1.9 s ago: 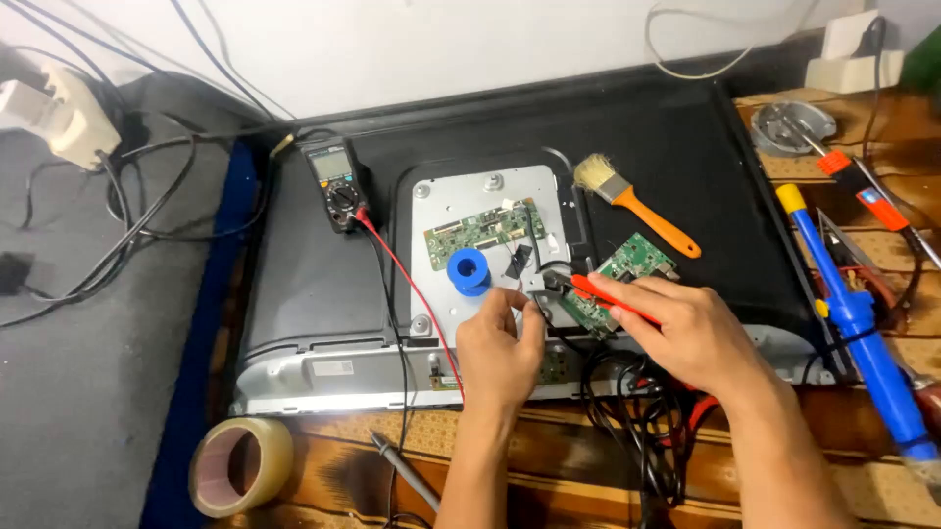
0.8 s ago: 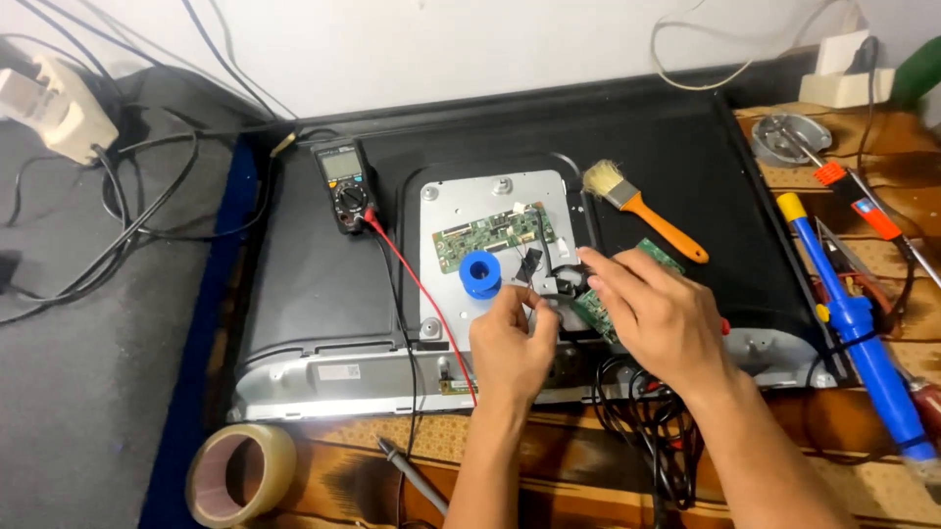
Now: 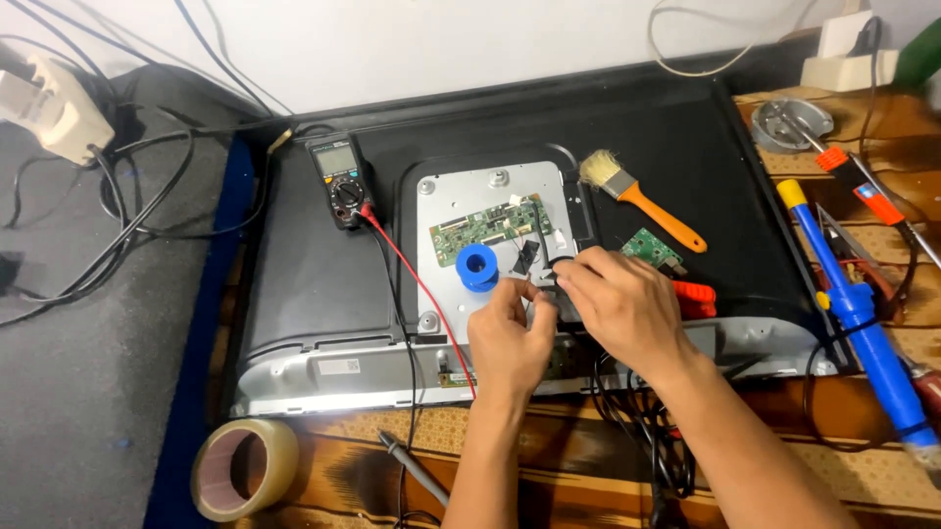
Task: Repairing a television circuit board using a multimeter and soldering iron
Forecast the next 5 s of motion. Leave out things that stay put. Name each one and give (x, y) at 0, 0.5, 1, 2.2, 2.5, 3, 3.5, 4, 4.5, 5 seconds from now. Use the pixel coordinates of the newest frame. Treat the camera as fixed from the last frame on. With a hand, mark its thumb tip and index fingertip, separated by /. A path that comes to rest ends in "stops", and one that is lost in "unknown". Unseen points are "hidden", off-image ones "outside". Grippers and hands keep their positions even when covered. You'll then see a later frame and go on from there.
right hand: (566, 277)/(563, 276) (566, 274)/(560, 272) (572, 265)/(567, 262) (569, 266)/(565, 263) (566, 273)/(559, 268) (560, 275)/(556, 270) (557, 276)/(555, 270) (577, 259)/(568, 254) (667, 215)/(665, 203) (661, 221)/(662, 208)

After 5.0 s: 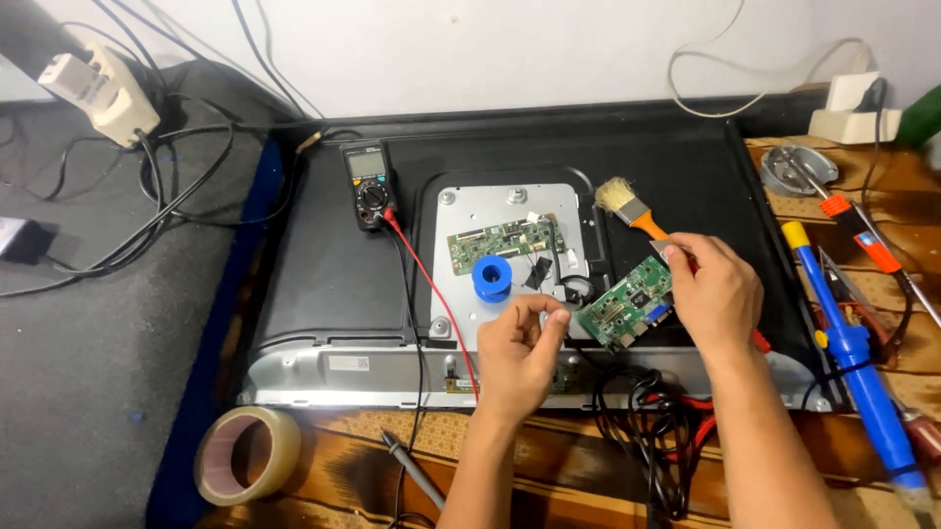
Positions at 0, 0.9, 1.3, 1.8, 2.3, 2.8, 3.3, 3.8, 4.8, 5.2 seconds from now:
orange and black soldering iron: (848, 217) (848, 217) (840, 216) (852, 212) (902, 195) (760, 253) (653, 315) stops
thin wire: (563, 307) (572, 305) (475, 362) (466, 393) (483, 385) (505, 308) stops
left hand: (561, 314)/(562, 315) (565, 310)/(566, 312) (473, 372)/(474, 372) (471, 408)/(473, 412) (482, 397)/(482, 393) (506, 319)/(507, 318) stops
right hand: (672, 250)/(674, 238) (679, 238)/(677, 225) (901, 259)/(870, 245) (930, 229)/(880, 230) outside/(921, 243) (809, 278)/(792, 259) (680, 330)/(663, 307) stops

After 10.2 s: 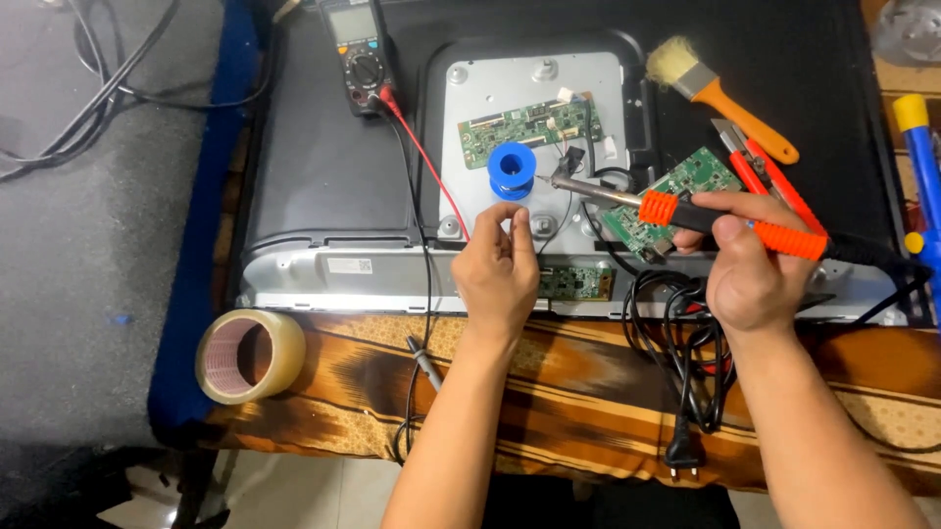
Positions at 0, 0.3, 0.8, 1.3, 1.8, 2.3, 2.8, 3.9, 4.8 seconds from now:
orange and black soldering iron: (691, 217) (692, 217) (691, 218) (691, 219) (690, 218) (690, 219) (691, 218) (690, 219) (851, 175)
thin wire: (525, 204) (525, 203) (525, 205) (526, 204) (525, 204) (524, 204) (525, 204) (523, 214) (541, 234)
left hand: (519, 216)/(520, 215) (517, 217)/(520, 215) (518, 217)/(521, 215) (518, 216)/(521, 215) (519, 217)/(520, 215) (518, 216)/(521, 214) (519, 216)/(520, 215) (518, 227)/(517, 221) (538, 244)/(535, 235)
right hand: (722, 225)/(705, 205) (723, 224)/(705, 204) (722, 225)/(704, 204) (723, 224)/(703, 206) (721, 224)/(704, 204) (723, 225)/(703, 205) (721, 226)/(704, 206) (723, 224)/(701, 203) (922, 187)/(866, 156)

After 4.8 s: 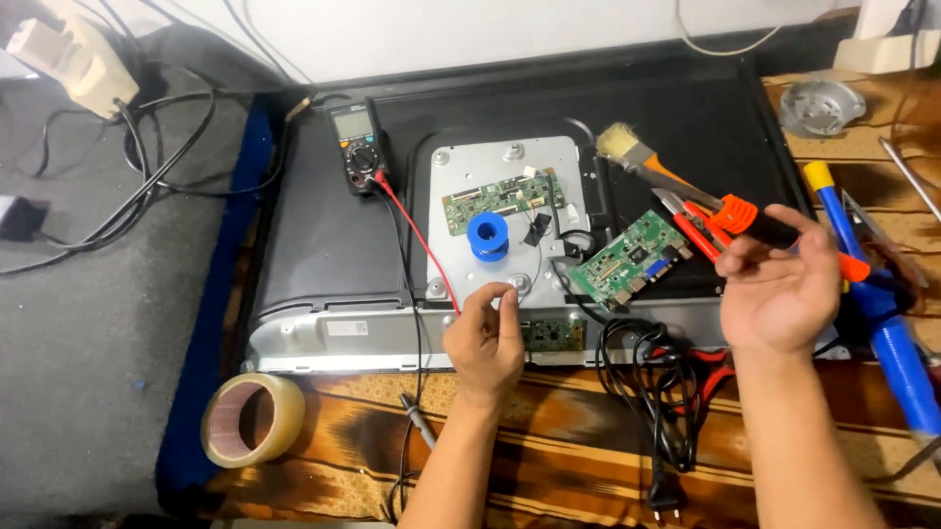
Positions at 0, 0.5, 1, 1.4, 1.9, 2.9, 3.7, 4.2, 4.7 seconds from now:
orange and black soldering iron: (763, 228) (822, 247) (862, 258) (779, 259) (694, 244) (724, 220) (710, 181) (669, 212) (652, 184)
thin wire: (512, 288) (590, 276) (586, 271) (559, 264) (561, 274) stops
left hand: (510, 296)/(507, 289) (586, 285)/(588, 281) (582, 278)/(584, 276) (550, 272)/(554, 272) (555, 282)/(559, 278) (557, 280)/(562, 276) (557, 275)/(557, 273) (562, 276)/(564, 272) (564, 277)/(566, 271)
right hand: (815, 236)/(773, 212) (862, 255)/(843, 242) (900, 263)/(877, 246) (763, 284)/(757, 255) (627, 293)/(676, 233) (661, 252)/(707, 204) (667, 227)/(701, 179) (654, 241)/(656, 204) (630, 211)/(640, 174)

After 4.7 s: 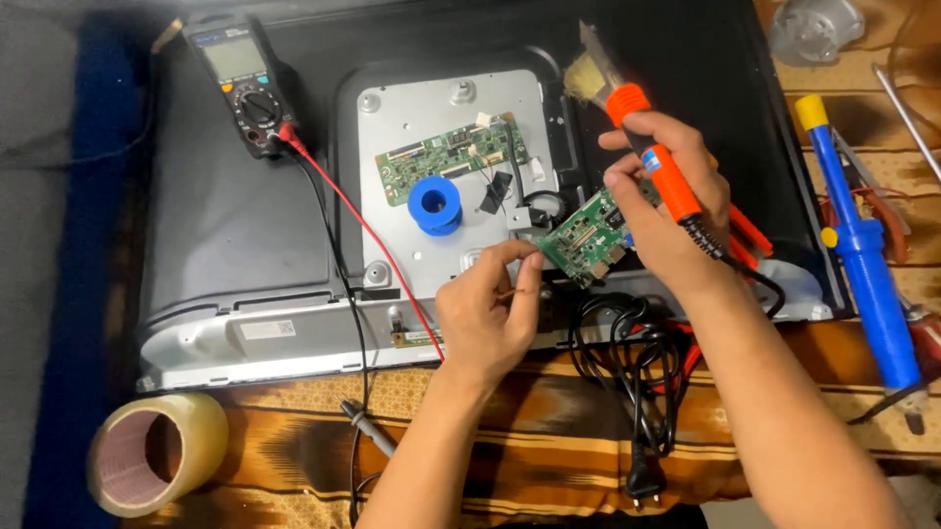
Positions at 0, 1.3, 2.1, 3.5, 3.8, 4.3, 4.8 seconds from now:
orange and black soldering iron: (644, 134) (684, 201) (794, 228) (717, 245) (782, 233) (851, 218) (841, 220)
thin wire: (538, 256) (538, 248) (631, 250) (669, 244) (596, 213) (580, 219) (592, 232)
left hand: (536, 259)/(539, 251) (531, 255)/(534, 244) (622, 255)/(631, 244) (666, 248)/(673, 234) (595, 228)/(594, 217) (580, 221)/(575, 209) (595, 221)/(591, 214)
right hand: (615, 170)/(629, 122) (654, 239)/(665, 193) (742, 267)/(783, 240) (673, 244)/(700, 235) (761, 269)/(763, 237) (900, 223)/(855, 200) (898, 211)/(846, 206)

